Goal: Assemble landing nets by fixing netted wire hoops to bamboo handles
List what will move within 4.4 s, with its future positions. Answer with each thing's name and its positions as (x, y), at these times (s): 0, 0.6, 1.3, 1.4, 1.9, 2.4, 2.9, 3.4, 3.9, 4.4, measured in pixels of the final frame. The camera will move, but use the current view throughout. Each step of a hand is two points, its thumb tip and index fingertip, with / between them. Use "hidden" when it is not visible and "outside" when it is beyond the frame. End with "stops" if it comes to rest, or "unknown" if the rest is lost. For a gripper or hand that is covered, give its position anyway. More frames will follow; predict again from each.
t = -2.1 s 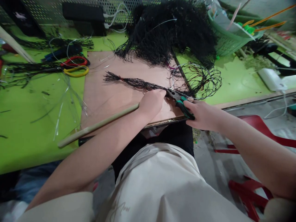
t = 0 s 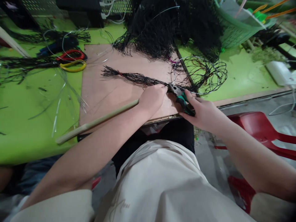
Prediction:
landing net with bamboo handle: (164, 88) (165, 88) (166, 89) (166, 88) (168, 87) (167, 87) (173, 80) (229, 42) (282, 69) (258, 71)
green-handled pliers: (181, 98) (181, 98) (184, 98) (185, 98) (188, 96) (194, 91) (229, 102) (262, 115) (253, 104) (254, 106)
left hand: (163, 91)/(166, 93) (164, 91)/(167, 91) (164, 91)/(165, 95) (165, 90)/(167, 94) (166, 90)/(169, 88) (164, 90)/(164, 90) (171, 84)/(170, 82) (237, 44)/(231, 49) (289, 86)/(281, 65) unknown
right hand: (182, 112)/(186, 90) (180, 113)/(184, 91) (189, 115)/(189, 101) (189, 115)/(188, 107) (194, 111)/(190, 104) (202, 103)/(200, 98) (213, 115)/(224, 111) (240, 129)/(253, 128) (271, 124)/(260, 116) (284, 129)/(270, 122)

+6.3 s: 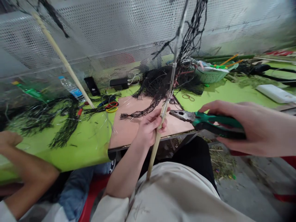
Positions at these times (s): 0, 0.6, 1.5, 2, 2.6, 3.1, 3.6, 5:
landing net with bamboo handle: (164, 112) (162, 111) (161, 112) (163, 112) (164, 116) (169, 118) (162, 114) (162, 115)
green-handled pliers: hidden (187, 130) (185, 127) (190, 126) (194, 130) (212, 132) (197, 130) (192, 126)
left hand: (164, 119)/(166, 110) (160, 119)/(162, 111) (161, 118)/(163, 110) (163, 119)/(166, 112) (166, 123)/(168, 114) (171, 124)/(174, 114) (164, 122)/(167, 113) (165, 123)/(169, 114)

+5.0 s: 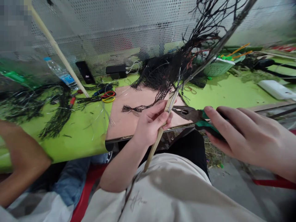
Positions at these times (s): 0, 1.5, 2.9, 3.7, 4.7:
green-handled pliers: (200, 118) (201, 117) (198, 116) (214, 120) (202, 120)
left hand: (173, 113)/(177, 103) (169, 110)/(172, 102) (168, 111)/(171, 103) (172, 114)/(175, 102) (170, 113)/(174, 102)
right hand: (210, 131)/(206, 109) (212, 133)/(211, 125) (212, 130)/(210, 121) (236, 125)/(217, 123) (215, 135)/(211, 132)

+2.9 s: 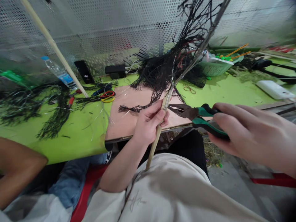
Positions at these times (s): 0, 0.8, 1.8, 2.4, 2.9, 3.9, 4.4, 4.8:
landing net with bamboo handle: (166, 101) (171, 105) (169, 105) (167, 104) (166, 104) (164, 104) (168, 104) (161, 98)
green-handled pliers: (198, 116) (214, 120) (202, 120) (203, 114) (199, 115) (196, 116) (195, 111) (195, 108)
left hand: (168, 110)/(171, 103) (172, 114)/(175, 102) (171, 113)/(174, 101) (169, 112)/(172, 102) (169, 112)/(171, 102) (167, 111)/(170, 101) (169, 112)/(172, 104) (163, 101)/(165, 98)
right hand: (212, 129)/(210, 121) (236, 125)/(217, 122) (215, 134)/(211, 132) (216, 126)/(214, 122) (213, 127)/(211, 124) (208, 130)/(210, 126) unknown

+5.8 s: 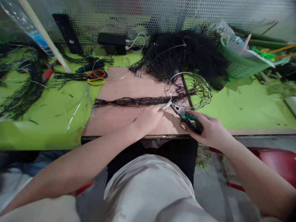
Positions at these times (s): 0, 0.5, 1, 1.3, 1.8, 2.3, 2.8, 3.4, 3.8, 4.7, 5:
landing net with bamboo handle: (166, 107) (164, 107) (164, 107) (165, 107) (165, 107) (164, 106) (165, 106) (164, 107) (164, 106) (166, 120) (166, 118)
green-handled pliers: (186, 117) (178, 113) (181, 109) (181, 113) (178, 113) (177, 113) (185, 105) (177, 112) (177, 113) (180, 139) (186, 131)
left hand: (162, 114)/(163, 112) (161, 115)/(161, 114) (161, 113)/(164, 113) (160, 114)/(161, 115) (160, 113)/(161, 113) (161, 113)/(161, 113) (160, 113)/(161, 114) (161, 114)/(161, 115) (161, 113)/(162, 113) (158, 128)/(160, 129) (160, 129)/(160, 128)
right hand: (189, 128)/(186, 112) (182, 122)/(178, 109) (185, 118)/(181, 108) (184, 123)/(180, 110) (181, 122)/(178, 110) (181, 123)/(177, 111) (184, 119)/(183, 104) (182, 122)/(177, 109) (179, 123)/(174, 111) (186, 153)/(180, 139) (188, 148)/(185, 133)

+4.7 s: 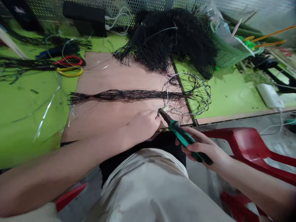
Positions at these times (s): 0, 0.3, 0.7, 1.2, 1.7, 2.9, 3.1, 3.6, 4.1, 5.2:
landing net with bamboo handle: (161, 113) (161, 111) (160, 113) (159, 114) (160, 113) (147, 80) (122, 52) (120, 53) (142, 56) (185, 44)
green-handled pliers: (179, 132) (188, 123) (180, 125) (184, 124) (180, 125) (188, 90) (189, 87) (176, 83) (184, 90) (184, 90)
left hand: (154, 122)/(155, 123) (156, 123)/(156, 123) (155, 122)/(156, 123) (155, 122)/(156, 123) (155, 122)/(155, 123) (149, 99)/(153, 86) (128, 64)/(132, 62) (127, 59)/(129, 59) (149, 54)/(149, 64) (71, 95)/(77, 92)
right hand: (187, 146)/(178, 131) (189, 140)/(184, 125) (187, 139)/(182, 126) (186, 138)/(181, 125) (187, 141)/(182, 127) unknown

